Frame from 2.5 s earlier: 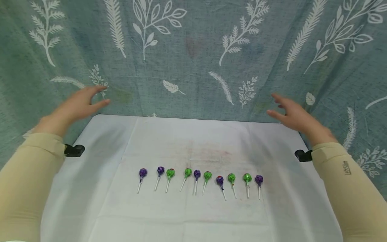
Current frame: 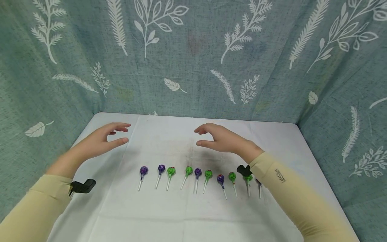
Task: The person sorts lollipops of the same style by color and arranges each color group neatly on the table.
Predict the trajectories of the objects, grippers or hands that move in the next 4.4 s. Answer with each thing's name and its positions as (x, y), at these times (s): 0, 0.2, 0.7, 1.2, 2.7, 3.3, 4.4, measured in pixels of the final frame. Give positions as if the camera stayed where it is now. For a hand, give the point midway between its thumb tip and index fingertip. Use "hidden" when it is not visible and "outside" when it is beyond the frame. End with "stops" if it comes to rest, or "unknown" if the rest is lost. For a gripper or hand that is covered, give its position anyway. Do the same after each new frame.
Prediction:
purple lollipop: (143, 174) (143, 174) (143, 174) (143, 174) (145, 167) (160, 142) (177, 131)
left hand: (121, 133) (123, 136) (127, 145) (133, 153) (140, 163) (155, 138) (172, 126)
right hand: (190, 138) (184, 142) (172, 154) (160, 163) (154, 169) stops

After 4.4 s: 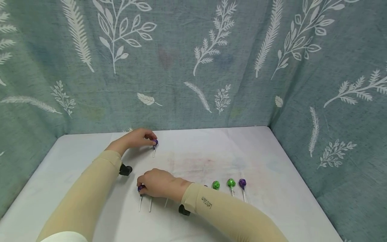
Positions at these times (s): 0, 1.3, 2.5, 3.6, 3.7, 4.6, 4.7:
purple lollipop: (141, 192) (140, 183) (171, 148) (169, 144) (169, 144) stops
right hand: (134, 191) (132, 181) (162, 145) (162, 141) (162, 141) (165, 141) (165, 141)

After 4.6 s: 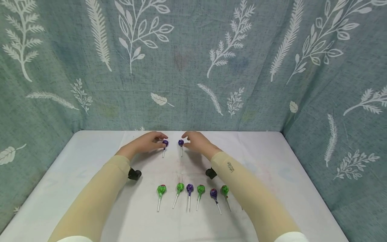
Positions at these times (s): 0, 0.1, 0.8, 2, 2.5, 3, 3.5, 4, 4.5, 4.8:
purple lollipop: (190, 192) (190, 192) (190, 192) (190, 192) (191, 190) (192, 188) (196, 166) (195, 149) (196, 143) (196, 143)
left hand: (160, 141) (159, 141) (161, 150) (184, 181) (187, 186) (187, 184) (190, 163) (190, 147) (191, 141) (191, 140)
right hand: (176, 141) (176, 142) (185, 153) (209, 184) (206, 190) stops

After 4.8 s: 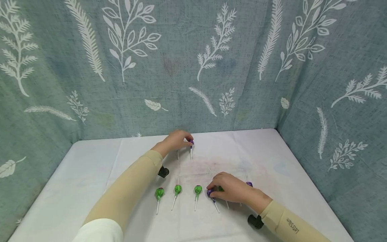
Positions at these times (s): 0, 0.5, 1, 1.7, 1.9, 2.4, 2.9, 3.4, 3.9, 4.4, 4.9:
purple lollipop: (212, 196) (212, 195) (212, 193) (211, 166) (211, 161) (210, 150) (207, 146) stops
right hand: (201, 193) (202, 193) (202, 189) (202, 163) (201, 159) (200, 148) (197, 144) (196, 143) stops

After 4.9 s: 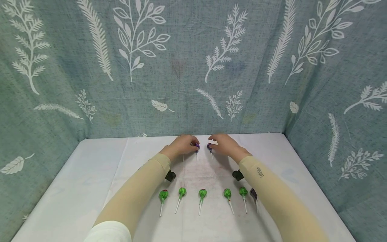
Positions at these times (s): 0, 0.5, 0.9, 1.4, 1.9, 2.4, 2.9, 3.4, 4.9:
purple lollipop: (254, 196) (254, 196) (254, 196) (254, 196) (254, 196) (261, 197) (260, 196) (259, 194) (235, 158)
right hand: (202, 143) (212, 152) (223, 158) (237, 165) (247, 177) (247, 188) (247, 189) (247, 187) (227, 154)

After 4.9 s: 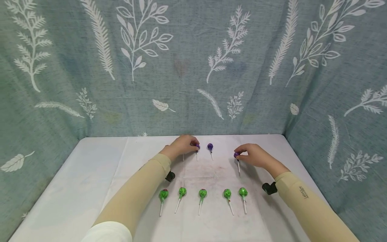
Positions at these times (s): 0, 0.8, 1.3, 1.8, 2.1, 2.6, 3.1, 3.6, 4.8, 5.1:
purple lollipop: (237, 159) (225, 149) stops
left hand: (192, 147) (192, 147) (191, 147) (192, 147) (192, 147) (193, 145) (194, 145) (177, 153) (148, 176) (147, 179)
right hand: (228, 155) (216, 146) (214, 145) (214, 144) (217, 144) (222, 148) (212, 151) (196, 161) (180, 179) (178, 182)

